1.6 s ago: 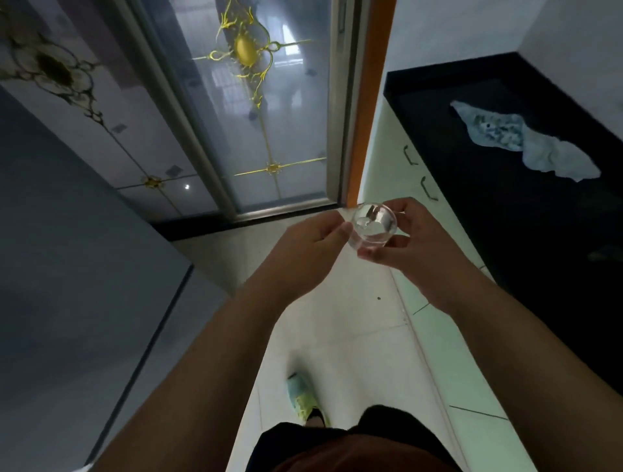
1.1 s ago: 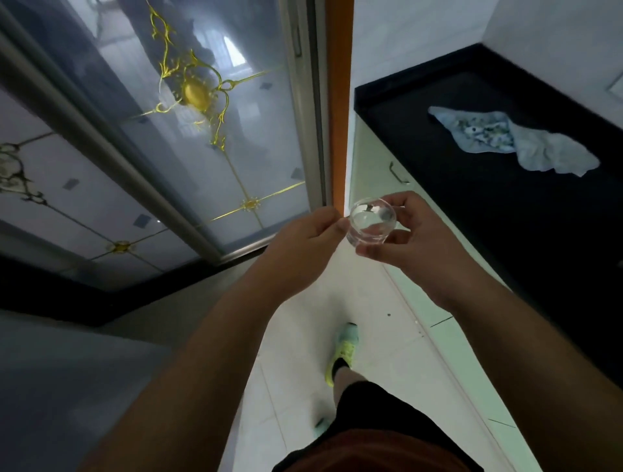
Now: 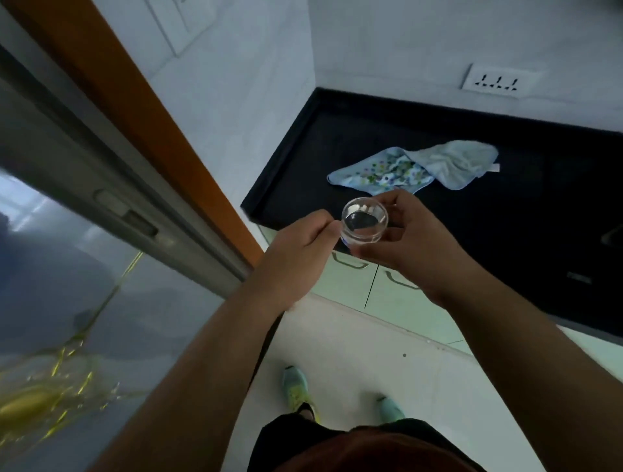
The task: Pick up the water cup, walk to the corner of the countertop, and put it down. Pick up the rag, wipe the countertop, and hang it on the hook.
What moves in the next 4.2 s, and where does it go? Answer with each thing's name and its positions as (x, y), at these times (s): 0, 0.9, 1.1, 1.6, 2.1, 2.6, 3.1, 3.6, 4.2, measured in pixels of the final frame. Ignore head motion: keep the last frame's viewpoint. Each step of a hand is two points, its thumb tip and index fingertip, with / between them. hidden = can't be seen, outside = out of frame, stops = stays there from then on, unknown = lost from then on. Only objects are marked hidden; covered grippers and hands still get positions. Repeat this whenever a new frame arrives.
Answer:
small clear glass cup: (363, 222) (347, 156) (355, 145) (342, 135) (328, 130) (332, 136) (329, 131) (326, 115) (326, 105)
left hand: (338, 222)/(334, 248) (333, 156)/(330, 176) (340, 146)/(338, 163) (329, 139)/(329, 155) (317, 132)/(320, 141) (322, 142)/(327, 148) (319, 136)/(322, 139) (317, 118)/(320, 121) (320, 119)/(311, 108)
right hand: (350, 254)/(365, 210) (335, 185)/(363, 154) (345, 174)/(369, 144) (334, 162)/(352, 136) (322, 151)/(339, 129) (328, 154)/(339, 135) (327, 147)/(335, 129) (322, 127)/(330, 111) (332, 119)/(342, 100)

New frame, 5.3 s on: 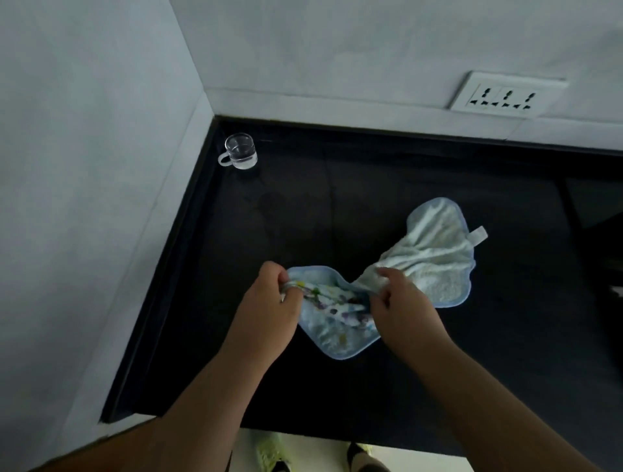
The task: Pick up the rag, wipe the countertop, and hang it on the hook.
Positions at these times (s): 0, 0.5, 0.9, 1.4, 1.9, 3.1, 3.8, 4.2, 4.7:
light blue polka-dot rag: (375, 282) (364, 254) (398, 249) (458, 244) outside outside outside outside outside
left hand: (293, 288)/(291, 284) (380, 329)/(349, 230) (455, 280)/(458, 247) outside unknown
right hand: (375, 292)/(373, 274) (465, 204)/(436, 188) (620, 178)/(603, 162) outside unknown

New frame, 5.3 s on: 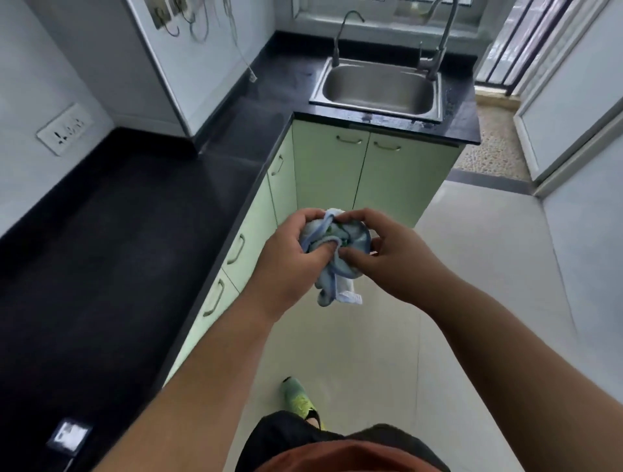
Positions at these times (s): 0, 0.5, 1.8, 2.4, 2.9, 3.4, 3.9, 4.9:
light blue polka-dot rag: (335, 249) (200, 183) (83, 190) (65, 179) (93, 194) (139, 229) (155, 247) (115, 239)
left hand: (330, 242)/(329, 219) (185, 176)/(177, 165) outside outside outside (15, 251)/outside (162, 250)/(147, 250) (111, 238)/(88, 236)
right hand: (342, 252)/(338, 222) (213, 183)/(192, 144) (121, 113)/(108, 120) (76, 87)/(98, 103) (123, 113)/(125, 123) (119, 145)/(115, 133) (162, 236)/(148, 226) (112, 232)/(99, 221)

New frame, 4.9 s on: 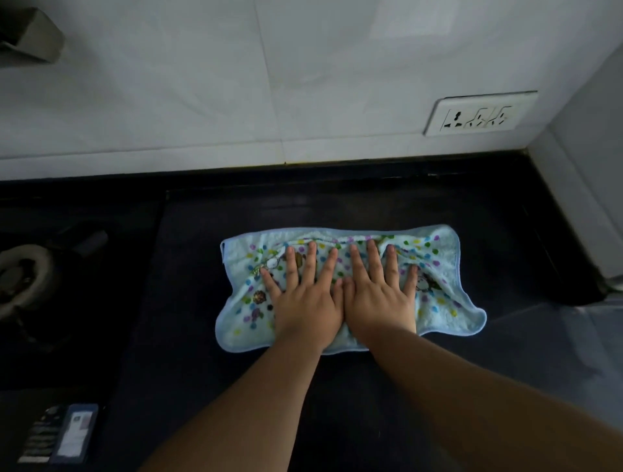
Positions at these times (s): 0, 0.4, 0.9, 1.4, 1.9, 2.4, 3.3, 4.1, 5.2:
light blue polka-dot rag: (343, 282) (344, 245) (402, 262) (316, 274) (307, 276) (319, 270) (362, 340) (371, 408) hidden
left hand: (341, 276)/(332, 245) (340, 235)/(330, 209) (395, 264)/(390, 235) (272, 284)/(266, 248) (264, 276)/(261, 249) (294, 245)/(283, 216) (356, 339)/(341, 292) (312, 335)/(349, 356) unknown
right hand: (349, 276)/(359, 241) (347, 236)/(357, 208) (401, 259)/(424, 233) (333, 259)/(348, 224) (316, 261)/(333, 226) (335, 266)/(354, 233) (373, 335)/(396, 294) (442, 381)/(421, 343) unknown

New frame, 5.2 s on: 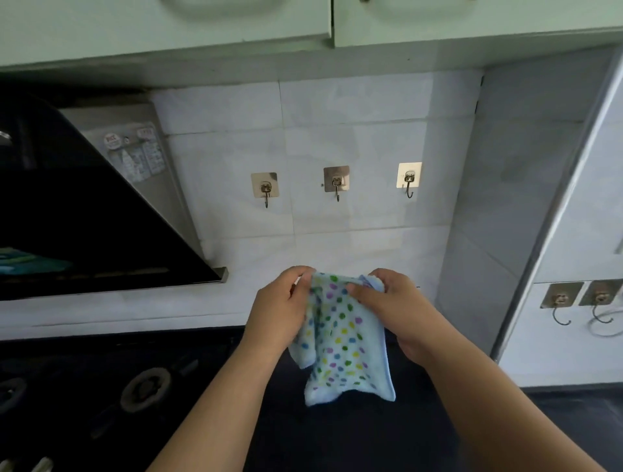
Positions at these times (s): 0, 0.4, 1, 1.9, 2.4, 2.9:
light blue polka-dot rag: (343, 336) (358, 326) (350, 328) (337, 263) (408, 217) (415, 230)
left hand: (303, 272)/(317, 271) (338, 334)/(344, 343) (318, 314)/(296, 285) (295, 224)/(291, 232) (357, 190)/(375, 194) (395, 223)/(395, 213)
right hand: (347, 284)/(359, 298) (346, 267)/(355, 278) (392, 241)/(379, 257) (404, 225)/(398, 218) (438, 194)/(454, 155) (423, 217)/(434, 210)

